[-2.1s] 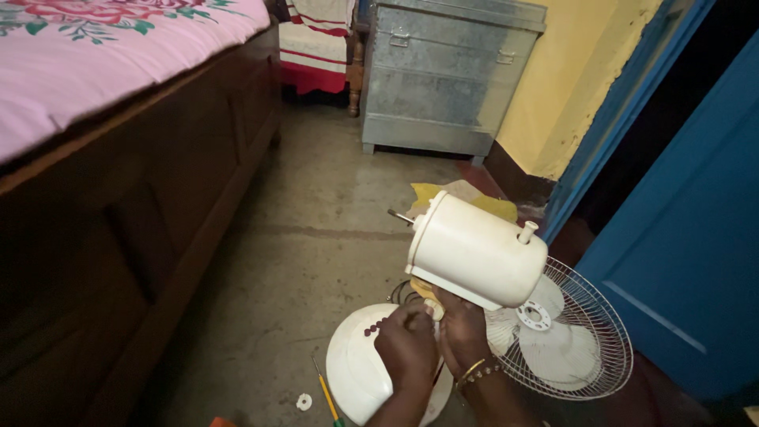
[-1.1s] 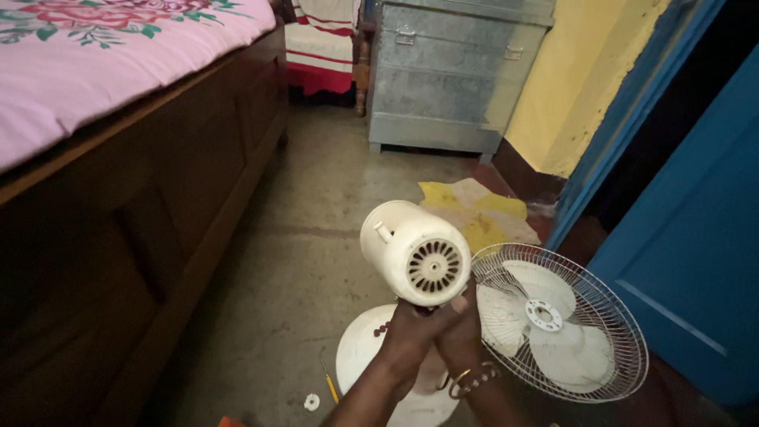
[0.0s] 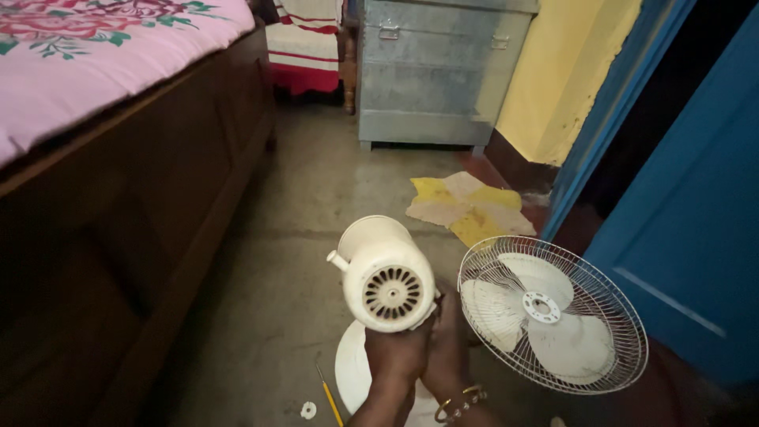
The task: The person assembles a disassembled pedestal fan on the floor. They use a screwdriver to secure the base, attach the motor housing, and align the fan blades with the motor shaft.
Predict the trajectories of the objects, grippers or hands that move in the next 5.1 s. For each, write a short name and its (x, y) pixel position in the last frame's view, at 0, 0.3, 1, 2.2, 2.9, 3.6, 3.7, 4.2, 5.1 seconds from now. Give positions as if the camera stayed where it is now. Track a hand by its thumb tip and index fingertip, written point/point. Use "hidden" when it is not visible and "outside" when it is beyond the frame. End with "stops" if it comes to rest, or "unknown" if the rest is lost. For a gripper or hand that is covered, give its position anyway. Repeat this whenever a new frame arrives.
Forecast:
white fan motor housing: (383, 273) (378, 270) (359, 254) (363, 260) (368, 264) (364, 271) (365, 270) (363, 272) (363, 276)
small white plastic washer: (308, 410) (308, 410) hidden hidden (417, 326) (420, 327) (419, 328) (415, 326) (428, 325)
left hand: (438, 306)/(408, 293) (429, 314)/(409, 299) (410, 306)/(406, 273) (396, 320)/(399, 290) (405, 325)/(403, 294) (405, 330)/(402, 303) (405, 330)/(402, 301) (408, 330)/(403, 303) (419, 332)/(407, 301)
right hand: (407, 312)/(425, 288) (404, 318)/(423, 285) (373, 413)/(377, 393) (376, 396)/(375, 374) (417, 343)/(420, 315) (418, 346)/(420, 315) (419, 347)/(421, 317) (416, 357)/(425, 330) (428, 338)/(425, 314)

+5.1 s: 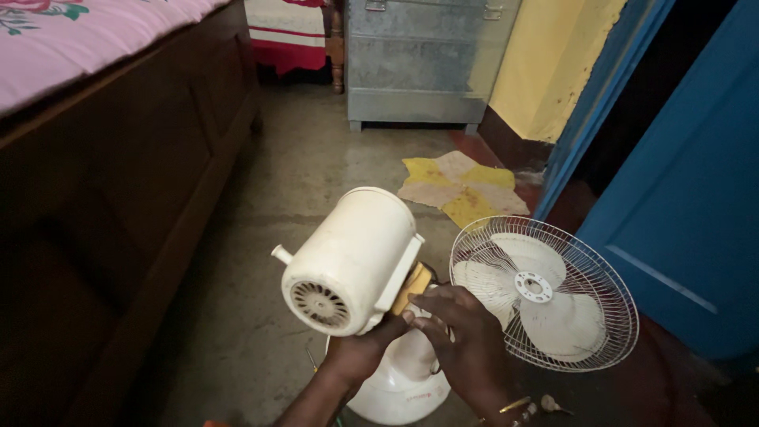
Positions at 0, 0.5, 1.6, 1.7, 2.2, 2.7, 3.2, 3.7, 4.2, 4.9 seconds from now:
white fan motor housing: (351, 261) (358, 262) (355, 263) (357, 261) (399, 248) (421, 250) (379, 223) (440, 288) (502, 237) (500, 248)
white fan base with buttons: (391, 370) (391, 370) (391, 370) (391, 370) (389, 367) (386, 355) (390, 355) (393, 354) (408, 369) (408, 369)
left hand: (409, 316)/(397, 286) (413, 329)/(397, 291) (414, 328)/(401, 295) (415, 326)/(400, 289) (439, 316)/(423, 291) (455, 329)/(439, 295) (439, 314)/(419, 288) (349, 216)/(374, 205) (447, 218)/(413, 194) (443, 216)/(411, 193)
right hand: (418, 323)/(414, 298) (430, 323)/(423, 311) (433, 332)/(438, 309) (439, 324)/(444, 307) (426, 322)/(445, 295) (450, 305)/(458, 292) (446, 295)/(448, 260) (445, 314)/(460, 297) (455, 309)/(476, 282) (449, 312)/(462, 299)

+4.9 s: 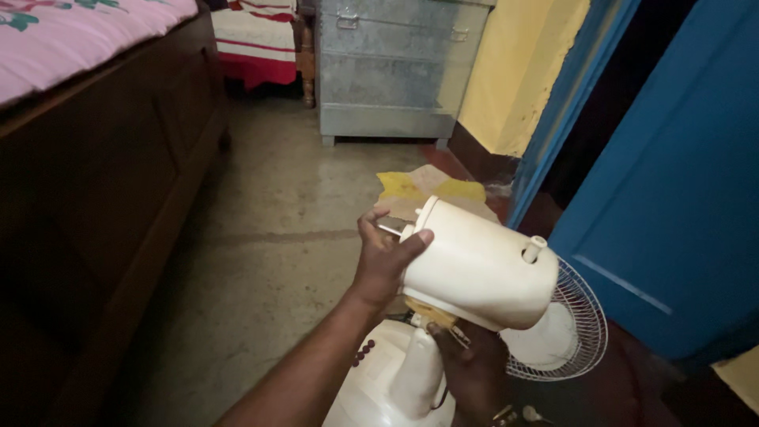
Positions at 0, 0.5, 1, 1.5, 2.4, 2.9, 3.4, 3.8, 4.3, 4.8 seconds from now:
white fan motor housing: (479, 263) (479, 270) (471, 272) (447, 266) (472, 297) (460, 293) (427, 281) (424, 282) (421, 270) (398, 257)
white fan base with buttons: (394, 382) (394, 382) (394, 382) (394, 382) (394, 382) (384, 402) (364, 388) stops
left hand: (423, 234)/(390, 211) (424, 244)/(394, 219) (411, 248)/(391, 225) (385, 251)/(375, 240) (411, 271)/(395, 246) (399, 274)/(382, 248) (366, 264)/(351, 236) (365, 265)/(354, 240) (366, 271)/(341, 247) (417, 313)/(382, 288)
right hand: (431, 329)/(442, 315) (437, 340)/(443, 325) (442, 341)/(445, 328) (440, 340)/(443, 326) (435, 377)/(455, 326) (397, 352)/(430, 325) (376, 334)/(402, 309) (373, 342)/(404, 318) (377, 346)/(412, 308) (371, 369)/(402, 327)

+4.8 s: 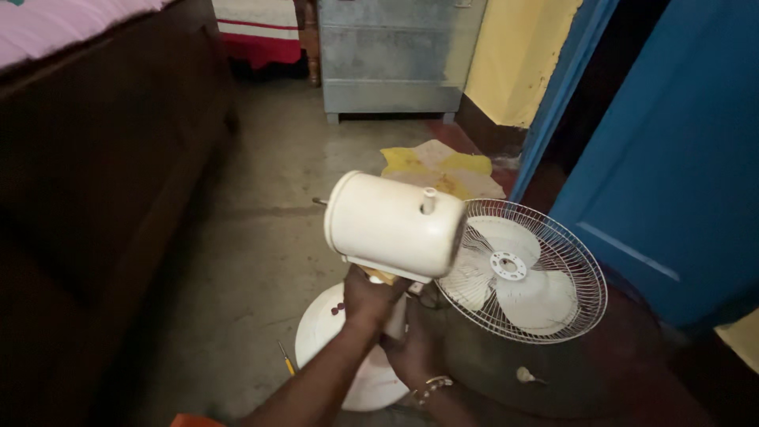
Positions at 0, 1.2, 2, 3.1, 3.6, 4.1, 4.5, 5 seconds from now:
white fan motor housing: (395, 225) (355, 194) (362, 194) (344, 194) (335, 204) (341, 208) (357, 212) (358, 212)
white fan base with buttons: (357, 346) (323, 323) (331, 334) (330, 342) (337, 348) (338, 344) (366, 343) (359, 343)
white knob with bolt: (525, 376) hidden (523, 338) hidden hidden (456, 321) (407, 260) (408, 252)
yellow and green screwdriver: (289, 365) (289, 365) hidden (457, 372) (443, 335) stops
left hand: (413, 278)/(380, 256) (377, 241)/(331, 233) (380, 246)/(340, 237) (377, 249)/(332, 238) (353, 274)/(323, 242) (364, 278)/(360, 253) (377, 271)/(360, 254) (351, 268)/(344, 259)
right hand: (370, 333)/(400, 294) (493, 377)/(513, 357) (505, 348)/(527, 334) (513, 393)/(524, 382) (479, 373)/(486, 365) (446, 327)/(448, 316) (409, 265)/(413, 250) (406, 260)/(405, 246)

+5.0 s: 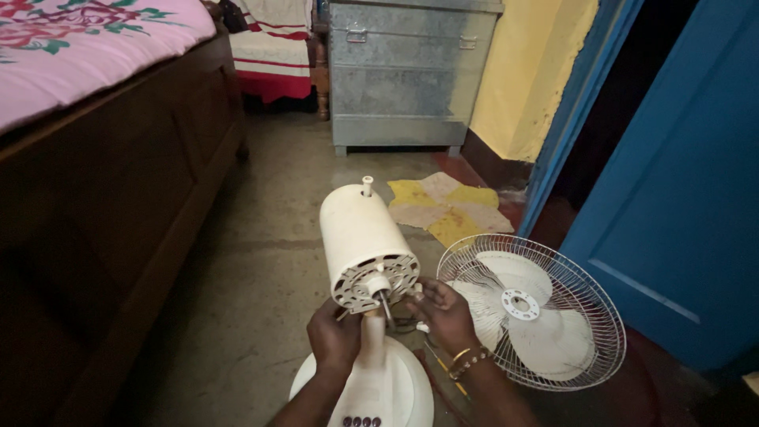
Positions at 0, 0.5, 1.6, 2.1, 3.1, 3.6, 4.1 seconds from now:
white fan motor housing: (366, 247) (368, 247) (379, 248) (378, 249) (387, 243) (387, 239) (388, 237)
left hand: (359, 305)/(352, 294) (361, 308)/(352, 294) (360, 307)/(357, 293) (364, 326)/(328, 267) (382, 306)/(392, 245) (380, 301)/(392, 219) (381, 300)/(357, 208)
right hand: (415, 297)/(413, 281) (409, 288)/(404, 278) (400, 301)/(401, 279) (386, 326)/(403, 277) (373, 287)/(388, 264) (356, 304)/(388, 269) (359, 310)/(406, 281)

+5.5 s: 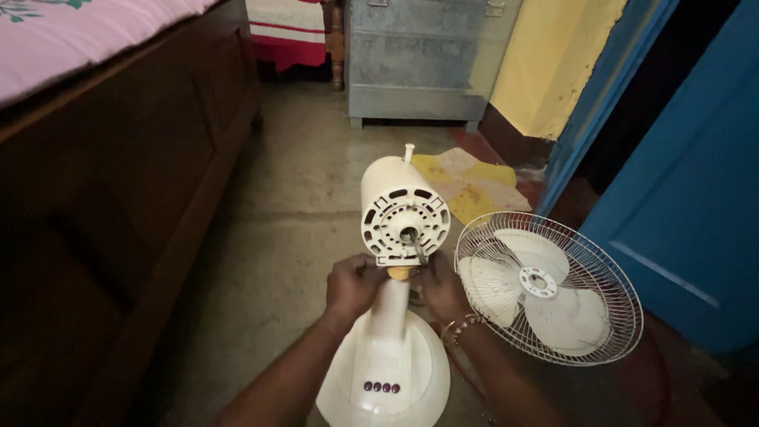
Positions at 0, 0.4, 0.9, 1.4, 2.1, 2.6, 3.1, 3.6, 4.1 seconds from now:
right hand: (426, 270)/(425, 267) (429, 267)/(423, 272) (429, 268)/(423, 266) (427, 270)/(427, 258) (427, 269)/(425, 256) (423, 264)/(423, 248) (423, 259)/(419, 249) (420, 267)/(420, 254) (406, 271)/(404, 262)

